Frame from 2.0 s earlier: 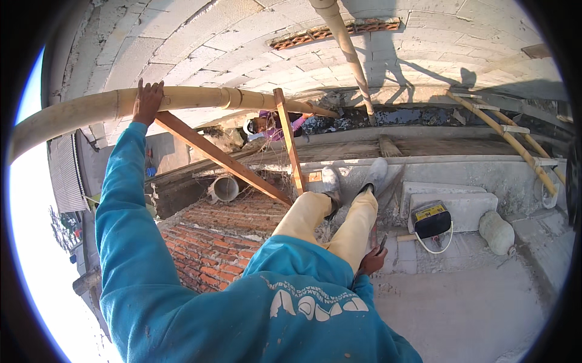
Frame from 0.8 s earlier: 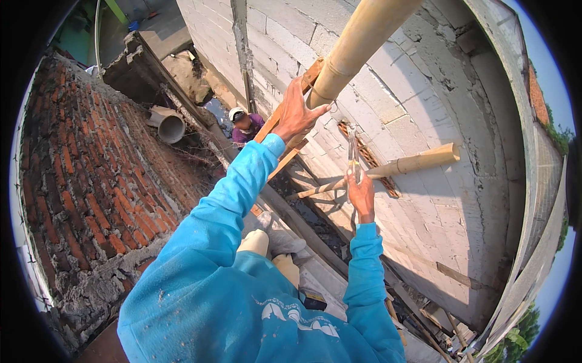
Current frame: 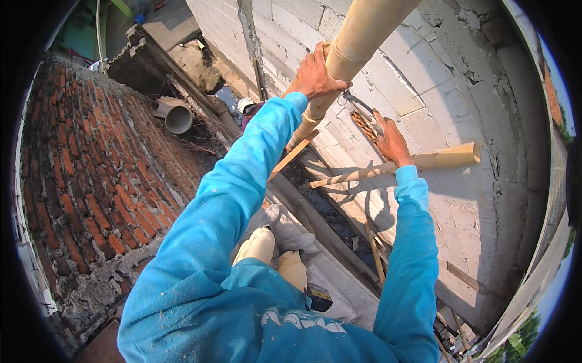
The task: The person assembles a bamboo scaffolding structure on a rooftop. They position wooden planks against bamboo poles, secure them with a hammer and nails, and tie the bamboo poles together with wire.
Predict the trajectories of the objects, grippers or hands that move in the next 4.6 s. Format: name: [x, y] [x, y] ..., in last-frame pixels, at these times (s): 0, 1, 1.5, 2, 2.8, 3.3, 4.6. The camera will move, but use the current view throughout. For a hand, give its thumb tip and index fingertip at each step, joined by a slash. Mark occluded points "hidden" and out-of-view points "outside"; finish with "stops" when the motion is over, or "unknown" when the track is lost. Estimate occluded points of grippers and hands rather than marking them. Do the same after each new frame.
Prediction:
metal pincer pliers: [362, 105] [341, 131] [332, 124] [352, 124] [326, 118] [340, 129] [334, 129]
left hand: [347, 86]/[319, 44] [347, 80]/[330, 50] [349, 83]/[329, 50] [352, 84]/[331, 52] [351, 88]/[327, 54] stops
right hand: [380, 137]/[375, 112] [334, 144]/[332, 145] [314, 147]/[329, 139] [352, 150]/[369, 137] [314, 136]/[325, 127] [337, 152]/[325, 150] [328, 146]/[322, 147]

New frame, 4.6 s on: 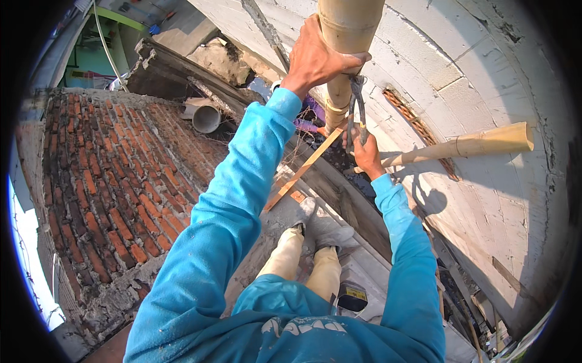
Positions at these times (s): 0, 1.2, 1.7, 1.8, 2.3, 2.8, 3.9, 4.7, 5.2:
metal pincer pliers: [357, 111] [378, 107] [378, 92] [378, 95] [384, 126] [393, 106] [401, 215] [364, 254] [380, 266]
left hand: [365, 61]/[325, 23] [384, 92]/[388, 111] [384, 92]/[381, 107] [383, 93]/[379, 104] [370, 107]/[356, 105] [322, 80]/[310, 70] [337, 80]/[312, 65] [369, 255]/[354, 228] [368, 264]/[364, 252]
right hand: [351, 132]/[346, 133] [365, 155]/[379, 134] [363, 145]/[378, 134] [365, 146]/[379, 136] [371, 131]/[381, 126] [394, 139]/[393, 144] [397, 241]/[398, 234] [355, 275]/[365, 260] [367, 282]/[380, 274]

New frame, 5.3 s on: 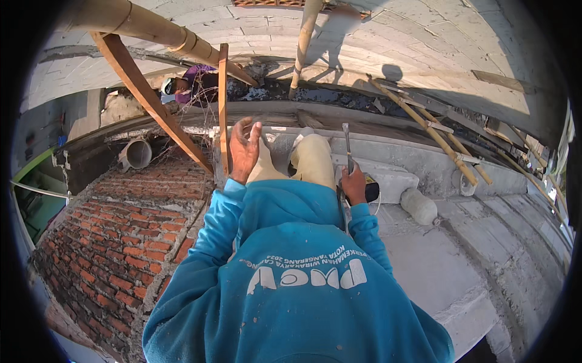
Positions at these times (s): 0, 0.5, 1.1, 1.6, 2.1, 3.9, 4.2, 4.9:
bundle of rusty tie wire: hidden [312, 164] [310, 164] [341, 162] [347, 128] [353, 123] [348, 125] hidden
left hand: [259, 125]/[250, 120] [182, 124]/[173, 120] [276, 88]/[269, 77] [323, 108]/[324, 104] [332, 129]/[337, 125] [341, 124]/[346, 124] [341, 126]/[343, 127] [308, 155]/[309, 155]
right hand: [343, 166]/[353, 158] [296, 185]/[298, 193] [296, 190]/[303, 192] [347, 158]/[339, 163] [357, 122]/[344, 119] [351, 138]/[354, 144] unknown

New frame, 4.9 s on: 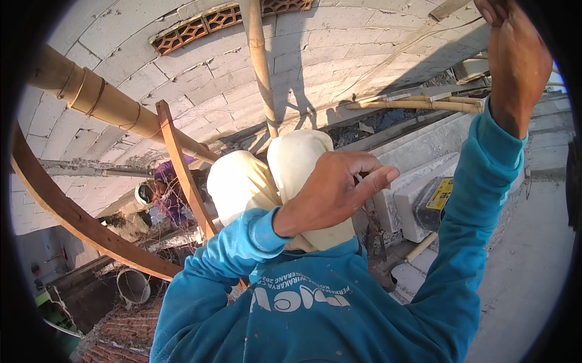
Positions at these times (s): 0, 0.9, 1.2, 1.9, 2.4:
thin strand of tie wire: hidden [237, 91] [227, 97] [222, 103] [116, 142]
left hand: [384, 183]/[377, 186] [189, 80]/[197, 65] [175, 90]/[186, 71] [139, 122]/[168, 82] [110, 151]/[136, 129]

